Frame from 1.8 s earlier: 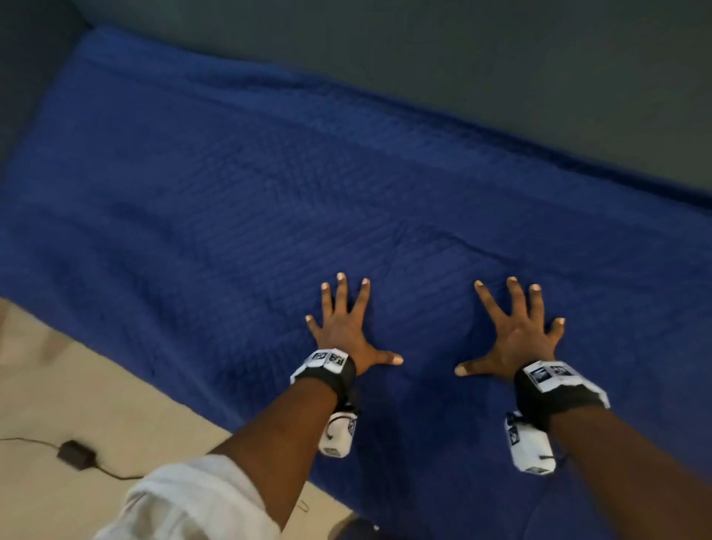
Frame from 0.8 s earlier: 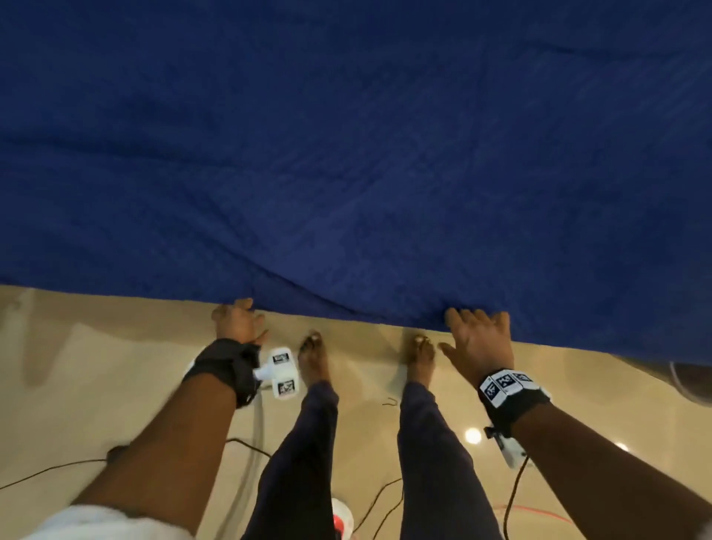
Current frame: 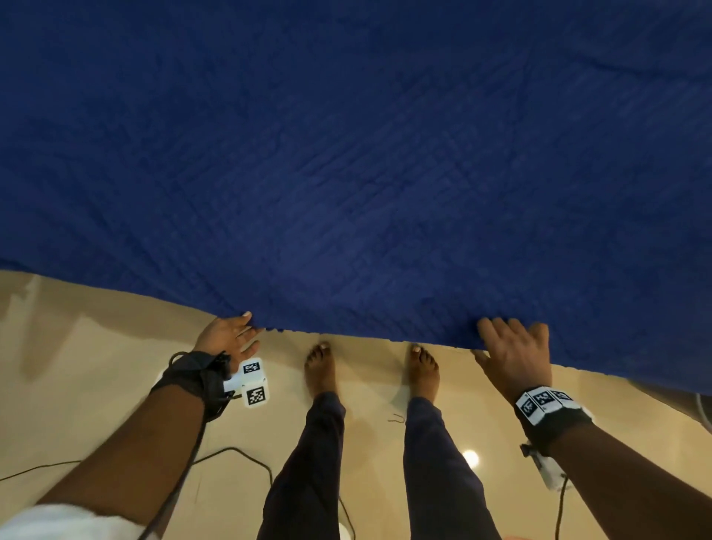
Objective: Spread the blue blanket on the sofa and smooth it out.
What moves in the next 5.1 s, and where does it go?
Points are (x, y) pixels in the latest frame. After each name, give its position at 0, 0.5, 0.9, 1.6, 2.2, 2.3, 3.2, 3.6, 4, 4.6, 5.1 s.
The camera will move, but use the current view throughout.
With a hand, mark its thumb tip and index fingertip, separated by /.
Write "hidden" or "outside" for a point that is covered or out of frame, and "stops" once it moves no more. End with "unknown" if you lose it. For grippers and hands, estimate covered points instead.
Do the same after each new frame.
blue quilted blanket: (400, 139) (411, 160) (390, 140) (400, 128) (336, 92) (313, 75) (285, 27) (323, 58) (338, 81) (420, 114) (405, 95)
left hand: (254, 314)/(252, 304) (250, 321)/(248, 317) (180, 252)/(126, 229) (156, 199)/(78, 147) (128, 152)/(91, 124) (107, 143)/(70, 105) outside outside (291, 21)/outside (472, 41)/outside (481, 160)/(474, 121)
right hand: (484, 354)/(490, 335) (486, 378)/(487, 375) (324, 299)/(336, 269) (449, 223)/(500, 203) (155, 191)/(156, 133) (176, 164)/(186, 110) outside outside (275, 37)/outside outside (539, 160)/(568, 117)

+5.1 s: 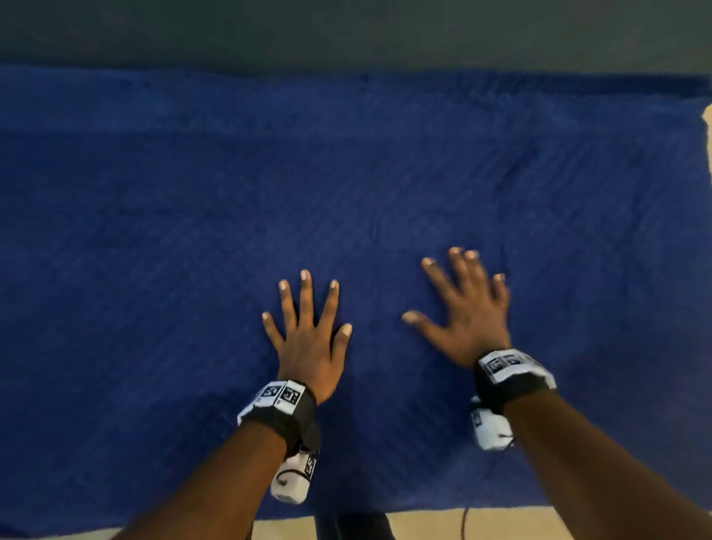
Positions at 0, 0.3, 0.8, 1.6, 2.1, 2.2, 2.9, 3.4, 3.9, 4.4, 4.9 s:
blue quilted blanket: (245, 278) (249, 284) (265, 315) (342, 318) (458, 277) (467, 267) (459, 279) (419, 144) (444, 280) (413, 256) (356, 265)
left hand: (346, 322)/(331, 281) (351, 331)/(343, 297) (390, 416)/(353, 356) (474, 486)/(433, 384) (590, 333)/(559, 247) (597, 305)/(562, 219) (591, 155)/(548, 95) (607, 122)/(534, 101) (572, 115)/(528, 91) (509, 109)/(446, 94) (414, 126)/(370, 86)
right hand: (405, 315)/(427, 260) (452, 315)/(480, 262) (404, 463)/(424, 392) (567, 481)/(610, 436) (577, 346)/(592, 296) (604, 320)/(629, 274) (595, 141)/(614, 106) (625, 105)/(636, 94) (648, 105)/(653, 94) (666, 96)/(665, 102) (493, 117)/(514, 94)

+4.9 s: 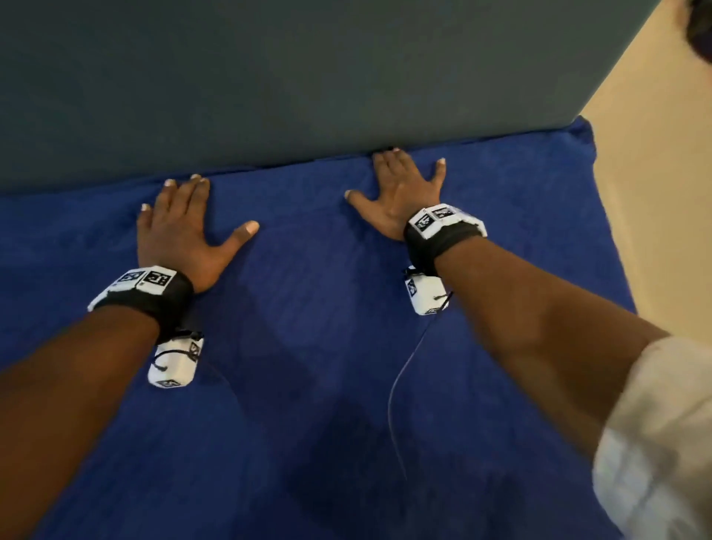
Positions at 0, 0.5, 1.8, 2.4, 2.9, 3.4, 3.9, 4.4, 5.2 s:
blue quilted blanket: (211, 395) (99, 414) (32, 421) outside (12, 444) (2, 443) (13, 417) (22, 440) (130, 433)
left hand: (255, 223)/(206, 182) (194, 225)/(172, 178) outside outside outside outside outside outside (265, 522)/(187, 446)
right hand: (351, 193)/(379, 159) (271, 207)/(295, 185) outside outside outside outside outside outside outside/(310, 435)

